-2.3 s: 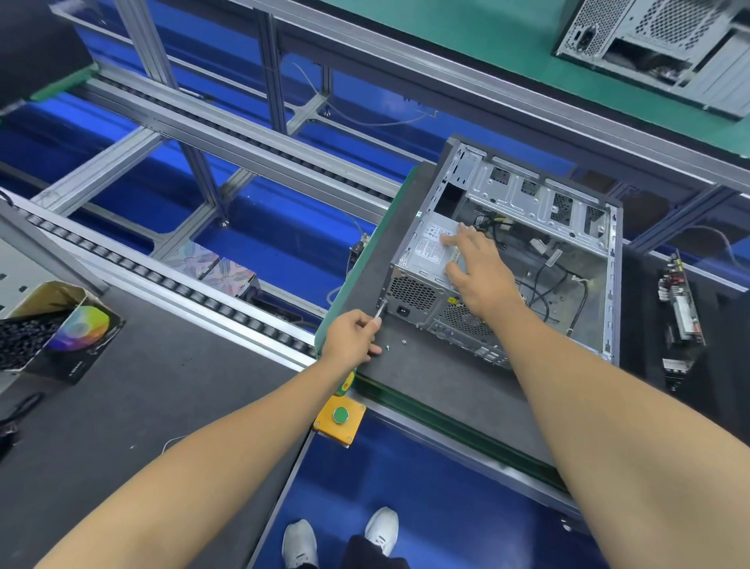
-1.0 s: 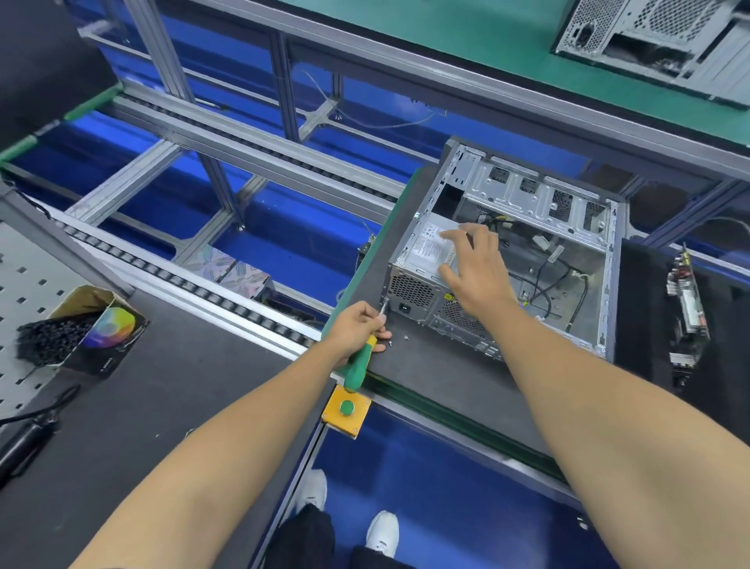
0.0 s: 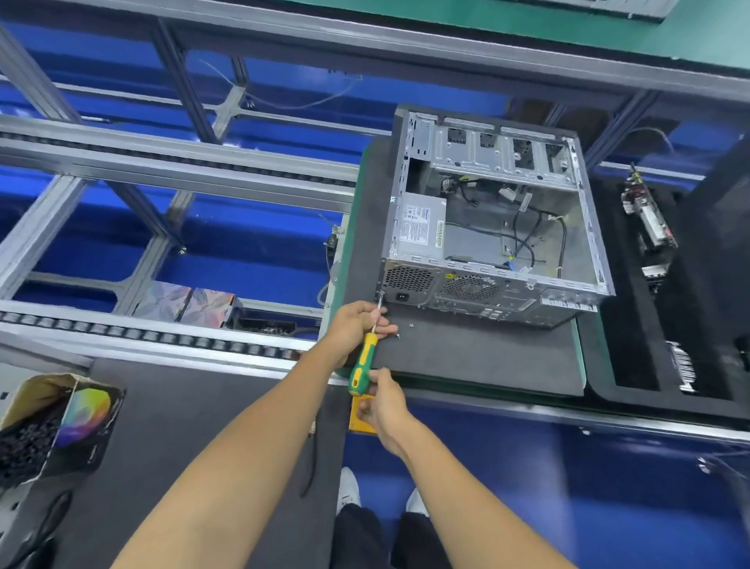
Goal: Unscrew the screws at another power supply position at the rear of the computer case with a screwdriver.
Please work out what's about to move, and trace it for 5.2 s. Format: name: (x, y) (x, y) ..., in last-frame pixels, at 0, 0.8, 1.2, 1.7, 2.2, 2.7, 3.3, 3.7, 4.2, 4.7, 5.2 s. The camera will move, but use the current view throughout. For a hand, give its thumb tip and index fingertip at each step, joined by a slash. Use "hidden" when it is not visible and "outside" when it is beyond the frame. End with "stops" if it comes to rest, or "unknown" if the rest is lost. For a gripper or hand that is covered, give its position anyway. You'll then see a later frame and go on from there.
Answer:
green and yellow screwdriver: (369, 346) (367, 348) (382, 349) (370, 349) (374, 350) (376, 351) (375, 350) (378, 349) (377, 352) (391, 362) (416, 361)
left hand: (376, 314)/(384, 315) (382, 311)/(383, 310) (394, 318)/(383, 312) (379, 307)/(383, 307) (379, 311)/(389, 314) (384, 311)/(385, 318) (383, 310)/(385, 315) (386, 298)/(386, 302) (382, 299)/(383, 302) (377, 303)/(379, 307) (403, 337)/(394, 331)
right hand: (371, 378)/(357, 382) (361, 379)/(338, 383) (357, 383)/(369, 381) (362, 376)/(352, 377) (371, 378)/(351, 379) (375, 377)/(353, 380) (374, 376)/(352, 377) (368, 379)/(362, 380) (366, 382)/(360, 383) (384, 401)/(387, 396) (409, 400)/(411, 398)

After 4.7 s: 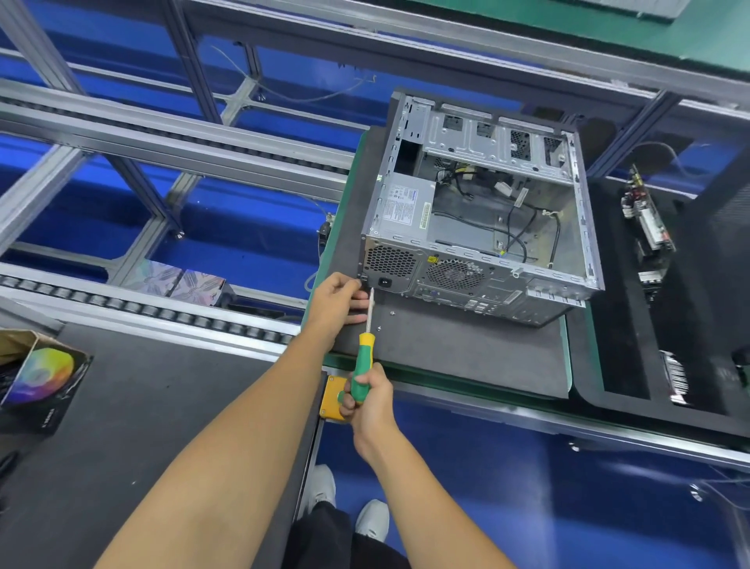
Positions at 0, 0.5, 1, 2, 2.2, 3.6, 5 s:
green and yellow screwdriver: (366, 345) (392, 346) (420, 344) (470, 331) (534, 332) (577, 362) (386, 338)
left hand: (357, 284)/(360, 289) (381, 322)/(373, 314) (386, 332)/(390, 307) (402, 313)/(400, 311) (474, 323)/(476, 323) (604, 342)/(615, 346) (397, 318)/(396, 312)
right hand: (354, 384)/(359, 379) (381, 386)/(384, 384) (415, 381)/(422, 383) (487, 347)/(489, 345) (551, 339)/(557, 344) (599, 370)/(581, 343) (426, 263)/(399, 213)

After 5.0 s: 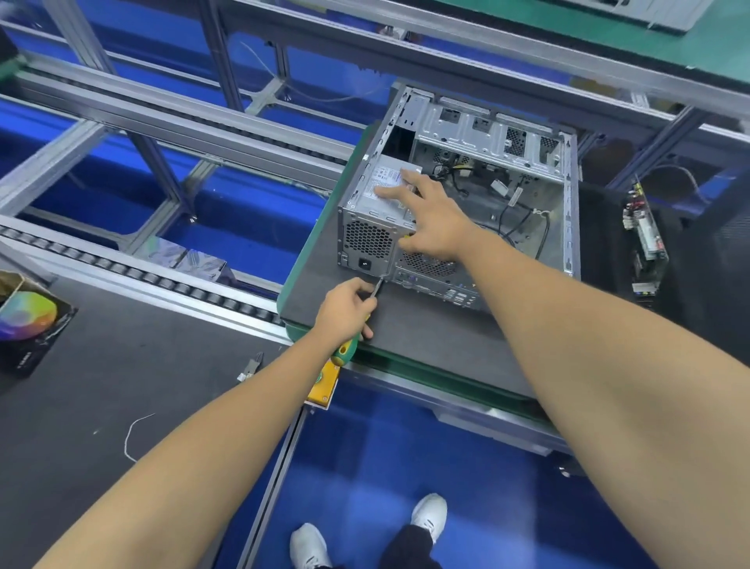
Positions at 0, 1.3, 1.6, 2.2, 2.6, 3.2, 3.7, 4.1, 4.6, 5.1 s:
green and yellow screwdriver: (360, 320) (367, 374) stops
open metal computer case: (464, 199) (463, 239) stops
left hand: (372, 300)/(373, 295) (382, 379)/(366, 360) (377, 368)/(367, 366) (378, 382)/(361, 378) (358, 366)/(360, 380) (360, 365)/(371, 387) (356, 363)/(371, 389) (353, 368)/(370, 388) (362, 364)/(375, 382) (377, 374)/(363, 378)
right hand: (403, 244)/(380, 192) (406, 294)/(395, 240) stops

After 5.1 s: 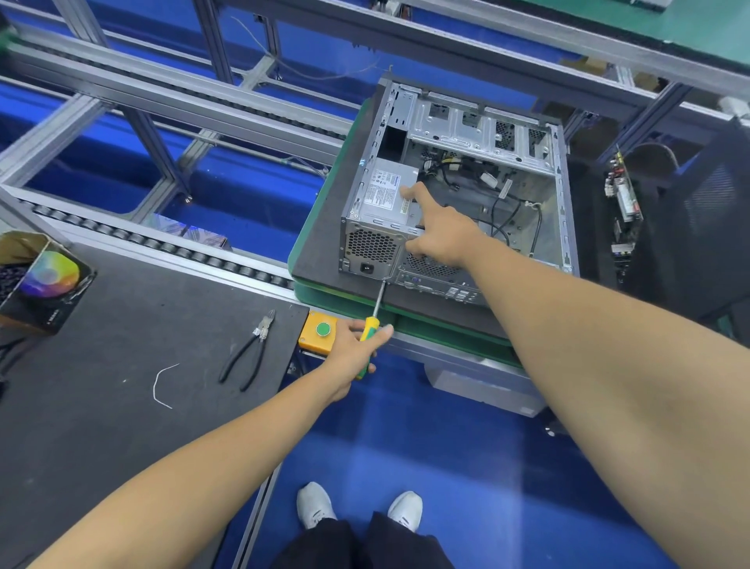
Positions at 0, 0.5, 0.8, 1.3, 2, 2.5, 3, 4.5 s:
green and yellow screwdriver: (371, 327) (368, 328) (372, 328) (366, 328) (368, 318) (410, 258) (459, 240) (482, 231)
left hand: (383, 322)/(370, 328) (384, 331)/(363, 332) (371, 314)/(371, 328) (367, 321)/(375, 334) (369, 315)/(377, 329) (410, 249)/(419, 273) (465, 216)/(465, 246) (485, 245)/(461, 240)
right hand: (412, 249)/(402, 197) (412, 250)/(402, 198) (411, 249)/(402, 199) (411, 249)/(403, 198) (409, 217)/(402, 192) (454, 178)/(431, 198) (470, 193)/(480, 188) (552, 196)/(566, 191)

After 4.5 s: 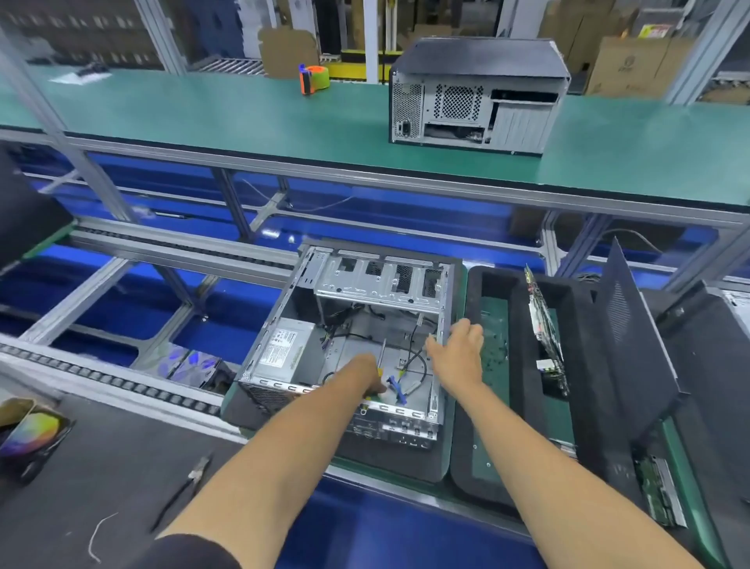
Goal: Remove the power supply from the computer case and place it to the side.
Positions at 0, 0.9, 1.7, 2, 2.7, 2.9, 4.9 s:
gray metal power supply: (285, 353) (285, 353) (285, 353) (301, 347) (299, 348) (298, 347) (291, 353)
left hand: (385, 384)/(368, 378) (327, 322)/(318, 326) (328, 316)/(324, 307) (335, 318)/(332, 308) (335, 321)/(339, 319) (333, 325)/(340, 323) (327, 344)/(336, 338)
right hand: (430, 340)/(444, 333) (316, 381)/(321, 394) (312, 378)/(320, 395) (310, 372)/(325, 371) (304, 375)/(326, 359) (303, 377)/(329, 360) (294, 393)/(326, 362)

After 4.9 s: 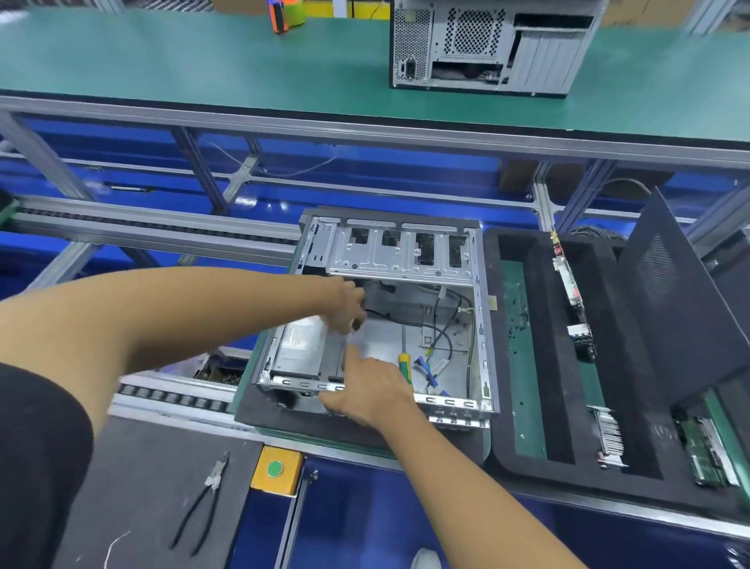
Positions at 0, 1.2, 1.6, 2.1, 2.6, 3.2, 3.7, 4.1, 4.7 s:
gray metal power supply: (307, 341) (312, 332) (331, 326) (319, 334) (327, 336) (317, 322) (340, 282) (366, 275) (404, 243)
left hand: (350, 329)/(357, 321) (357, 301)/(370, 288) (389, 304)/(391, 278) (344, 267)/(349, 262) (356, 327)/(340, 293) (355, 295)/(340, 259) (403, 236)/(385, 189) (378, 227)/(389, 219) (387, 227)/(397, 182)
right hand: (323, 390)/(352, 350) (321, 386)/(349, 371) (322, 384)/(356, 374) (321, 379)/(329, 327) (326, 376)/(354, 332) (321, 375)/(350, 325) (369, 272)/(378, 267) (387, 281)/(394, 276) (436, 259)/(444, 244)

